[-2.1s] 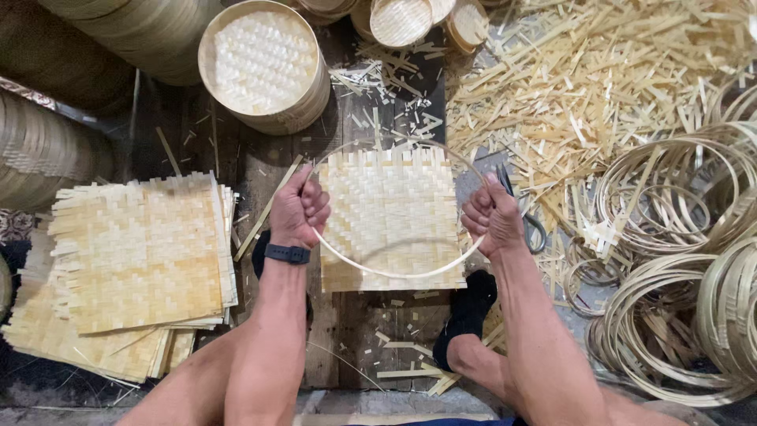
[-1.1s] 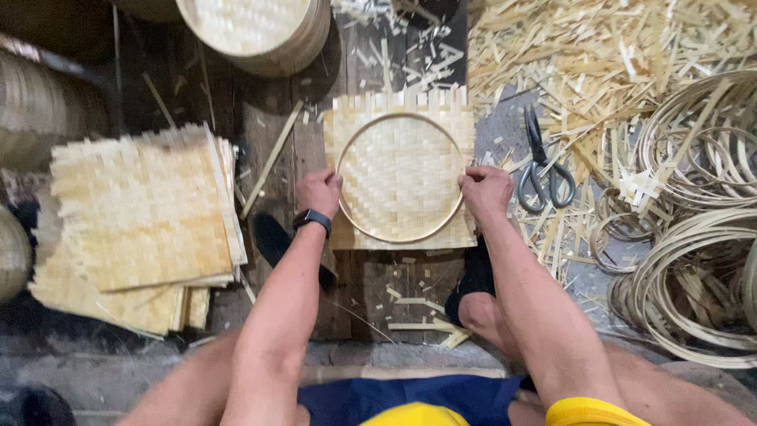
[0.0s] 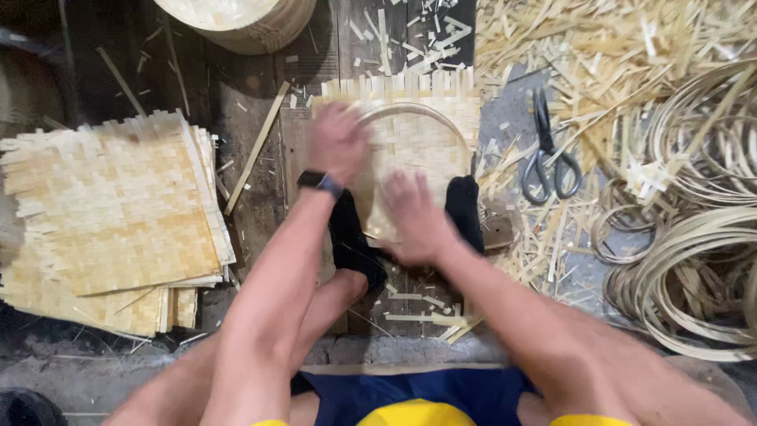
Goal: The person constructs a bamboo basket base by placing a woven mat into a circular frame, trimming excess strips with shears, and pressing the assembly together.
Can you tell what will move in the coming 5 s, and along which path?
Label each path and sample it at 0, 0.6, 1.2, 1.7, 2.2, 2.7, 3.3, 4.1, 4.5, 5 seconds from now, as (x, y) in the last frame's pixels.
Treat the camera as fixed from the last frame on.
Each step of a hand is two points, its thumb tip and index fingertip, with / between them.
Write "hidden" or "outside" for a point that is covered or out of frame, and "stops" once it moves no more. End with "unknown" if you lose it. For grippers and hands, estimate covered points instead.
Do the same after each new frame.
thin bamboo hoop: (408, 173) (418, 174) (418, 176) (412, 179) (397, 179) (410, 177) (422, 161) (420, 180) (424, 186) (421, 192)
woven bamboo mat: (402, 166) (414, 167) (415, 180) (408, 183) (393, 176) (404, 170) (418, 160) (416, 182) (418, 190) (413, 196)
round wooden mold with block base: hidden hidden hidden hidden hidden (412, 175) (425, 162) (420, 179) (427, 185) (424, 192)
metal shears: (546, 151) (546, 151) (546, 151) (546, 151) (546, 151) (553, 160) (547, 183) (488, 173) (492, 171) (480, 173)
left hand: (369, 130)/(359, 119) (400, 107)/(401, 107) (402, 104)/(394, 116) (370, 111)/(369, 115) (385, 149)/(367, 136) (375, 230)/(386, 205) (444, 211)/(428, 140) (441, 204)/(413, 143) (437, 218)/(434, 152) (414, 235)/(448, 171)
right hand: (382, 242)/(380, 187) (381, 237)/(381, 201) (429, 94)/(430, 104) (449, 107)/(449, 136) (553, 134)/(541, 128) (556, 198)/(573, 185) (525, 214)/(537, 214) (494, 183)/(510, 172) (499, 182)/(517, 172) (492, 190)/(507, 171)

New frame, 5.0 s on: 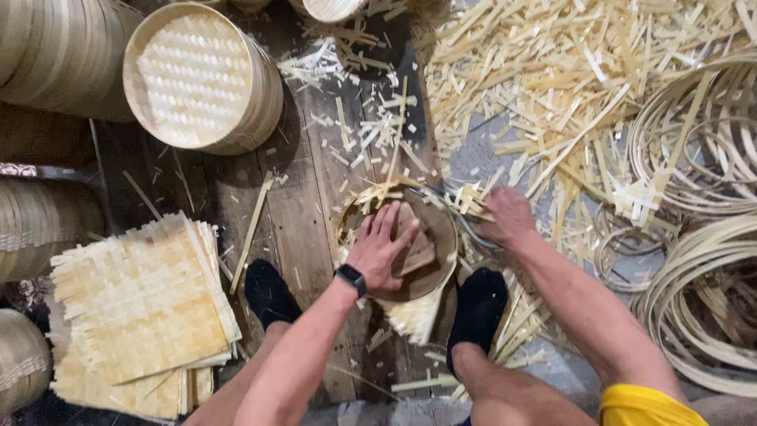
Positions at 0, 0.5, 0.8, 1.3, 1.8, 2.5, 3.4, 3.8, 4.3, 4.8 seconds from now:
round wooden mold with block base: (399, 243) (395, 242) (397, 245) (393, 244) (396, 245) (392, 250) (389, 250) (388, 254) (386, 252) (402, 253)
metal shears: (466, 211) (472, 208) (461, 203) (470, 196) (471, 206) (457, 207) (453, 206) (446, 205) (486, 167) (544, 179)
left hand: (398, 284)/(417, 220) (424, 269)/(399, 209) (420, 279)/(417, 215) (424, 259)/(393, 207) (426, 269)/(382, 207) (412, 287)/(406, 219) (411, 285)/(409, 223) (400, 296)/(418, 241) (385, 297)/(416, 251) (390, 194)/(384, 188)
right hand: (477, 227)/(491, 205) (480, 221)/(498, 203) (480, 215)/(493, 205) (483, 206)/(503, 201) (483, 216)/(499, 205) (473, 211)/(487, 201) (474, 207)/(494, 204) (474, 214)/(487, 202) (492, 178)/(498, 177) (492, 225)/(495, 202)

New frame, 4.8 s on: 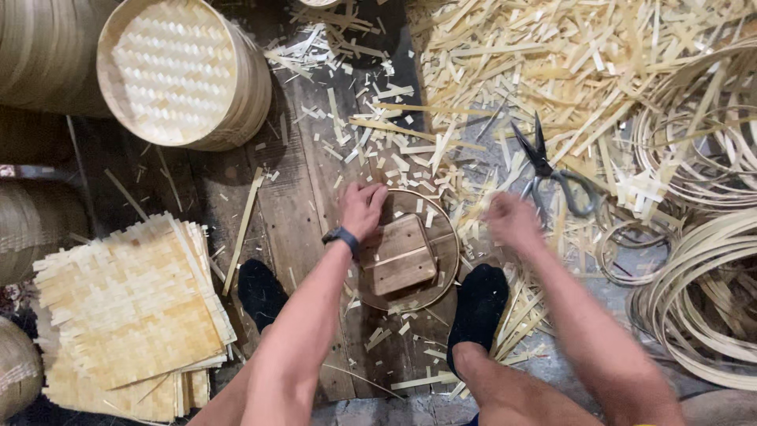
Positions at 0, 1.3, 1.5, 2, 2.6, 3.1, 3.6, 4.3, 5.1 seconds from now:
thin bamboo hoop: (400, 250) (390, 233) (388, 226) (372, 210) (419, 200) (400, 217) (290, 214) (367, 225) (159, 52)
woven bamboo mat: hidden hidden hidden (364, 208) (416, 198) (395, 214) (290, 214) (367, 225) (159, 52)
round wooden mold with block base: (399, 252) (388, 230) (386, 227) (390, 217) (431, 218) (425, 229) (407, 214) (403, 216) (398, 219)
left hand: (385, 191)/(379, 185) (342, 263)/(349, 261) (378, 284)/(376, 278) (348, 261)/(342, 249) (393, 256)/(384, 218) (363, 223)/(366, 210) (198, 206)/(216, 202) (448, 205)/(414, 178) (209, 135)/(207, 107)
right hand: (491, 222)/(494, 198) (447, 256)/(446, 255) (435, 257)/(435, 260) (389, 278)/(429, 188) (419, 260)/(436, 210) (411, 278)/(447, 213) (431, 261)/(420, 253) (451, 282)/(450, 276) (459, 274)/(458, 268)

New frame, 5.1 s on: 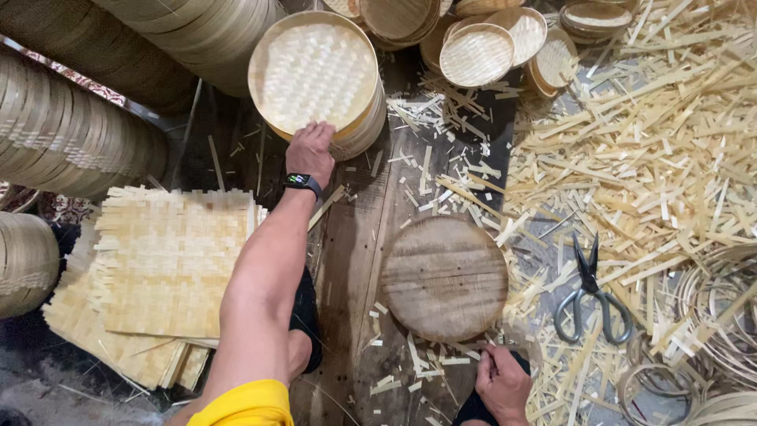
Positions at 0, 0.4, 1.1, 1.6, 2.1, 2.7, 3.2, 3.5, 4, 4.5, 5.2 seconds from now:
thin bamboo hoop: (313, 76) (310, 80) (343, 91) stops
woven bamboo mat: (313, 76) (310, 80) (343, 91) stops
woven bamboo mat: (175, 263) (175, 263) (175, 271) (176, 297) (461, 302) (472, 285) (464, 280) (465, 275) (479, 279) (482, 281) (489, 290)
left hand: (321, 149)/(331, 128) (321, 151)/(331, 137) (262, 268)/(218, 256) (215, 277)/(219, 264) (437, 358)/(459, 339) (385, 269)/(378, 266) (383, 261)/(372, 256) (383, 252)/(370, 241) (400, 248)/(380, 238) (404, 245)/(384, 242) (407, 248)/(388, 232)
right hand: (485, 352)/(486, 346) (485, 349)/(485, 343) (490, 354)/(490, 347) (495, 352)/(496, 345) (557, 319)/(524, 307) (512, 304)/(520, 294) outside outside outside outside outside

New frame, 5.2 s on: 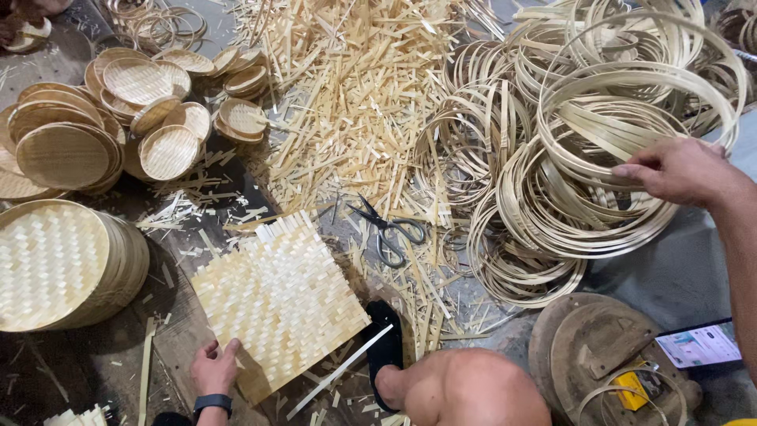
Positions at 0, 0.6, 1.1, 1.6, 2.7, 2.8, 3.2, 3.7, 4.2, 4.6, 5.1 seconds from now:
thin bamboo hoop: hidden hidden hidden (294, 261) (252, 293) (230, 308) (232, 291) (256, 290) (291, 300) (281, 297) (284, 298)
bunch of bamboo hoops: (639, 101) (614, 121) (607, 119) (526, 162) hidden hidden hidden hidden hidden hidden hidden
left hand: (235, 338)/(212, 342) (205, 345)/(185, 350) (209, 323)/(190, 319) (173, 262)/(208, 248) (207, 292)/(249, 291) (165, 310)/(191, 287) (142, 326)/(169, 323) (164, 327)/(184, 325) (240, 337)/(232, 335) (233, 336)/(226, 335) (235, 339)/(224, 335)
right hand: (615, 176)/(632, 173) (613, 148)/(633, 142) (656, 59)/(649, 55) (388, 301)/(372, 294) (262, 298)/(260, 289) (264, 283)/(264, 274) (266, 248)/(265, 220) (307, 235)/(302, 226) (333, 269)/(327, 252) (322, 264)/(326, 255) (322, 261)/(328, 256)

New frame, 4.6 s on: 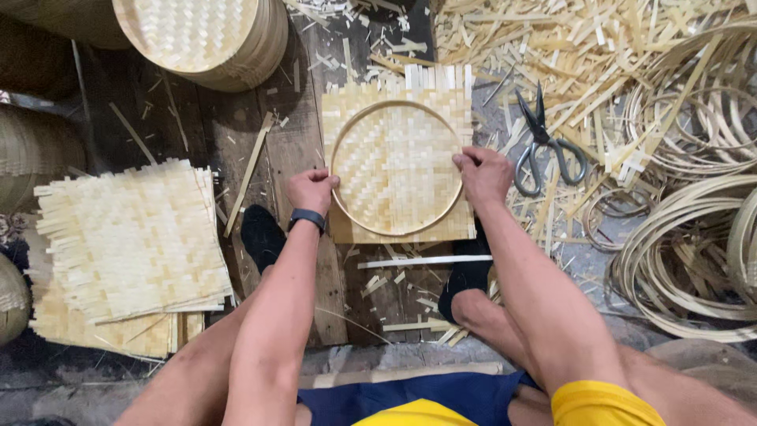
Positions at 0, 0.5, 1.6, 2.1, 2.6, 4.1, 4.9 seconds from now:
metal shears: (542, 140) (542, 140) (542, 140) (542, 140) (542, 140) (542, 140) (514, 159)
woven bamboo mat: (399, 157) (399, 157) (385, 138) (387, 138) (387, 132) (389, 170) (378, 177)
thin bamboo hoop: (396, 168) (399, 171) (392, 161) (394, 167) (394, 160) (389, 182) (373, 185)
left hand: (335, 180)/(329, 175) (336, 183)/(328, 175) (371, 118)/(361, 93) (380, 105)/(378, 100) (378, 100)/(376, 95) (357, 131)/(340, 133) (348, 235)/(341, 207)
right hand: (457, 156)/(466, 148) (460, 155)/(468, 151) (365, 229)/(371, 168) (380, 239)/(370, 185) (359, 228)/(362, 179) (437, 120)/(438, 125) (509, 194)/(534, 173)

